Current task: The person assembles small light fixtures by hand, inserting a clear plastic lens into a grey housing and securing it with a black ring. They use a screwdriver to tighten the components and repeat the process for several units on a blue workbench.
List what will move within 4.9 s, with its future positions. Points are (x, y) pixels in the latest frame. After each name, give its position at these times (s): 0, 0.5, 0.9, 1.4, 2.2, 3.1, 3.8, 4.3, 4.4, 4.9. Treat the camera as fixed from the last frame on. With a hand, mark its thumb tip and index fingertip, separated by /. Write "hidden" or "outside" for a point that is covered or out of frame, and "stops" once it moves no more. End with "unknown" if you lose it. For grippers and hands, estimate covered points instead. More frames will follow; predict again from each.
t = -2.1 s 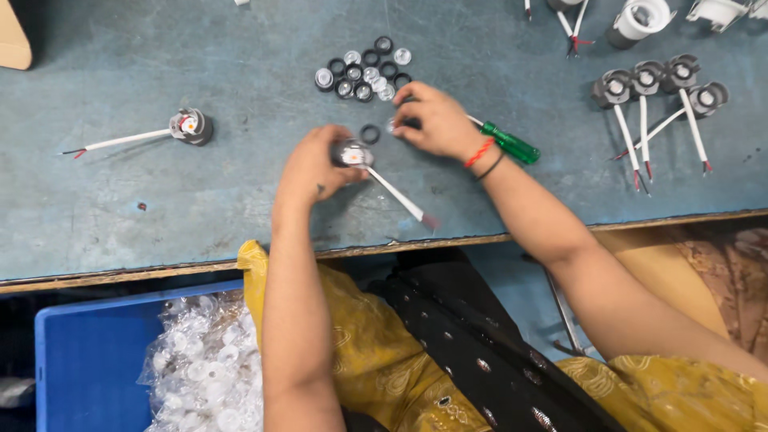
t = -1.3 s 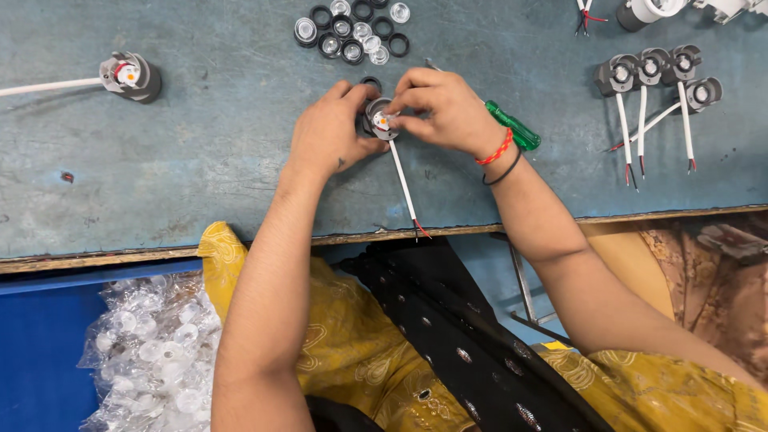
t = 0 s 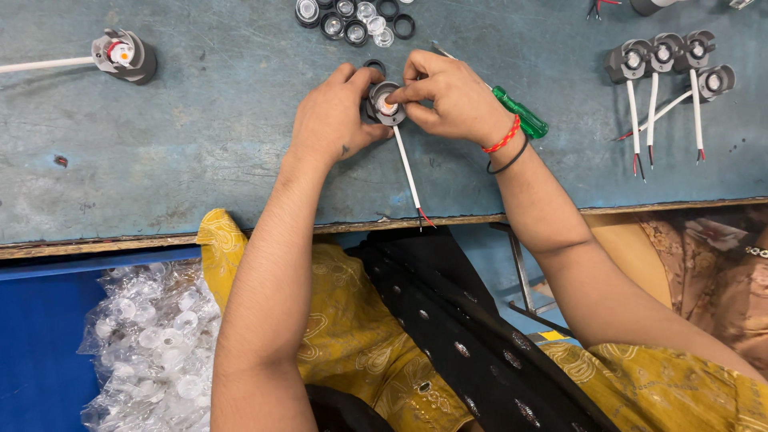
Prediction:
grey light housing with white cable: (385, 104) (383, 106) (347, 89) (366, 97) (369, 95) stops
clear plastic lens: (386, 104) (383, 105) (347, 89) (367, 97) (370, 95) (374, 93) stops
black plastic ring: (374, 70) (374, 70) (395, 70) (403, 79) (373, 92) (364, 98) (366, 99) stops
left hand: (388, 137)/(377, 77) (381, 136)/(370, 79) (354, 125)/(337, 70) (366, 132)/(354, 80) (362, 132)/(357, 79) (364, 128)/(359, 75) (364, 127)/(366, 70) stops
right hand: (410, 107)/(390, 102) (406, 93)/(391, 83) (392, 89)/(396, 75) (406, 96)/(402, 66) (388, 102)/(377, 75) (384, 110)/(370, 89) (384, 109)/(369, 89) (385, 105)/(377, 85) (383, 107)/(380, 83) (392, 106)/(372, 94)

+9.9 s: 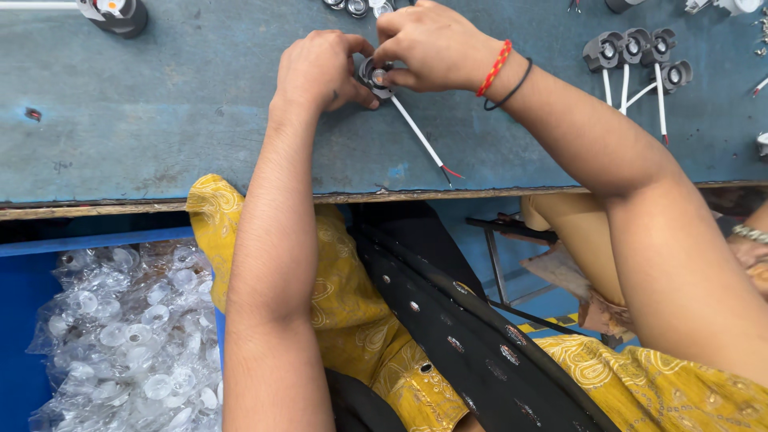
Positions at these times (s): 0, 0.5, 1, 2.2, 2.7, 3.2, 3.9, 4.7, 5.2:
left hand: (370, 110)/(364, 56) (370, 107)/(364, 55) (369, 109)/(366, 54) (372, 111)/(366, 57) (371, 110)/(369, 56) (372, 110)/(368, 56) (374, 111)/(371, 58) (366, 98)/(368, 54) (344, 69)/(360, 44)
right hand: (384, 84)/(381, 69) (380, 81)/(390, 67) (385, 83)/(380, 66) (387, 86)/(383, 68) (383, 81)/(388, 68) (379, 79)/(384, 63) (408, 74)/(405, 68) stops

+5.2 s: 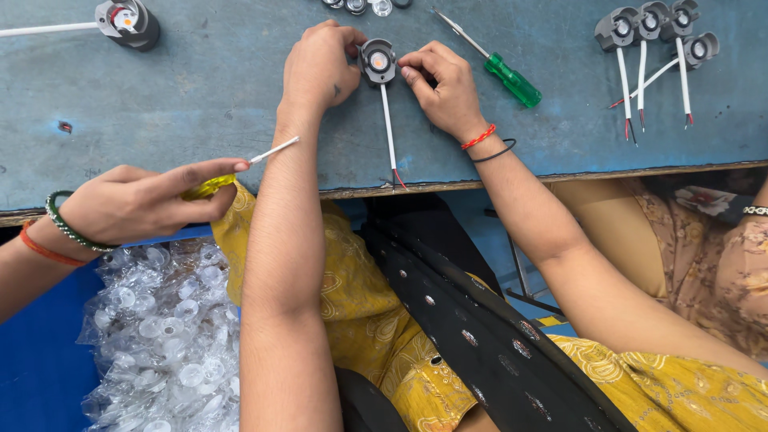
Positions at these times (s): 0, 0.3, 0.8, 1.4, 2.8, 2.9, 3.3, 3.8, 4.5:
grey light housing with white cable: (378, 61) (378, 62) (378, 63) (377, 62) (375, 62) (376, 62) (386, 67) (397, 31) (396, 24)
clear plastic lens: (379, 61) (379, 62) (378, 61) (377, 62) (377, 62) (379, 62) (388, 67) (399, 33) (402, 29)
black plastic ring: (379, 61) (379, 62) (378, 61) (377, 62) (377, 62) (379, 62) (388, 67) (399, 33) (404, 28)
left hand: (347, 70)/(361, 43) (347, 71)/(361, 45) (346, 72)/(361, 48) (345, 72)/(360, 48) (358, 86)/(367, 36) (357, 86)/(368, 35) (376, 86)/(370, 50) (381, 41)/outside (386, 40)/outside
right hand: (406, 70)/(402, 65) (404, 71)/(401, 66) (404, 71)/(401, 66) (403, 72)/(401, 66) (407, 70)/(404, 64) (410, 66)/(405, 59) (385, 83)/(394, 42) (393, 68)/(413, 13) (408, 51)/(412, 15)

